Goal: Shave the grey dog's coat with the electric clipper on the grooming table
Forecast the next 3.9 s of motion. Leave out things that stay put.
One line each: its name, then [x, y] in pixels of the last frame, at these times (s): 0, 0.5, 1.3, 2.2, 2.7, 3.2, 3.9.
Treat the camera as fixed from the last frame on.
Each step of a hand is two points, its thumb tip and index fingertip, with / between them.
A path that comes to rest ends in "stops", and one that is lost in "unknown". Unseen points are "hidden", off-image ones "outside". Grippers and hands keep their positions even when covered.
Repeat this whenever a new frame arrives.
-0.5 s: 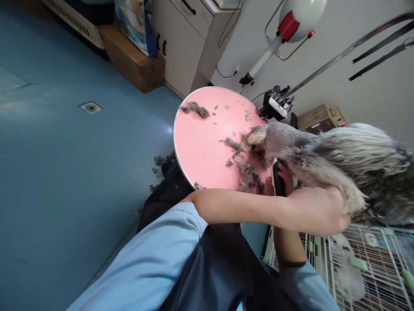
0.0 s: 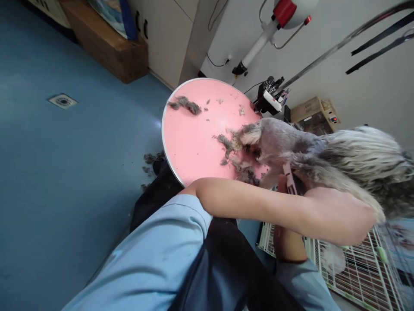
black and silver electric clipper: hidden hidden [256, 175] [256, 203] [256, 217] [276, 222] [273, 164]
grey shaggy dog: [327, 162] [324, 163] [320, 164] [321, 168] [290, 154] [270, 138] hidden
left hand: [357, 228]/[351, 231] [355, 228]/[338, 226] [348, 229]/[331, 221] [315, 216]/[300, 210] [239, 175]/[239, 170] [272, 182]/[261, 181] unknown

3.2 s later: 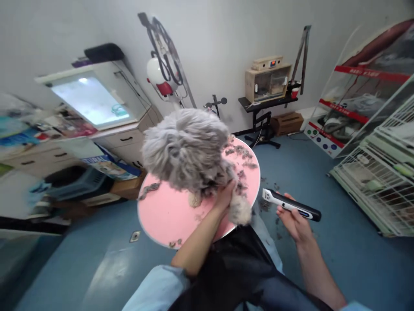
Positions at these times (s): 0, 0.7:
black and silver electric clipper: [292, 205] [206, 173]
right hand: [288, 205]/[283, 196] [195, 178]/[196, 171]

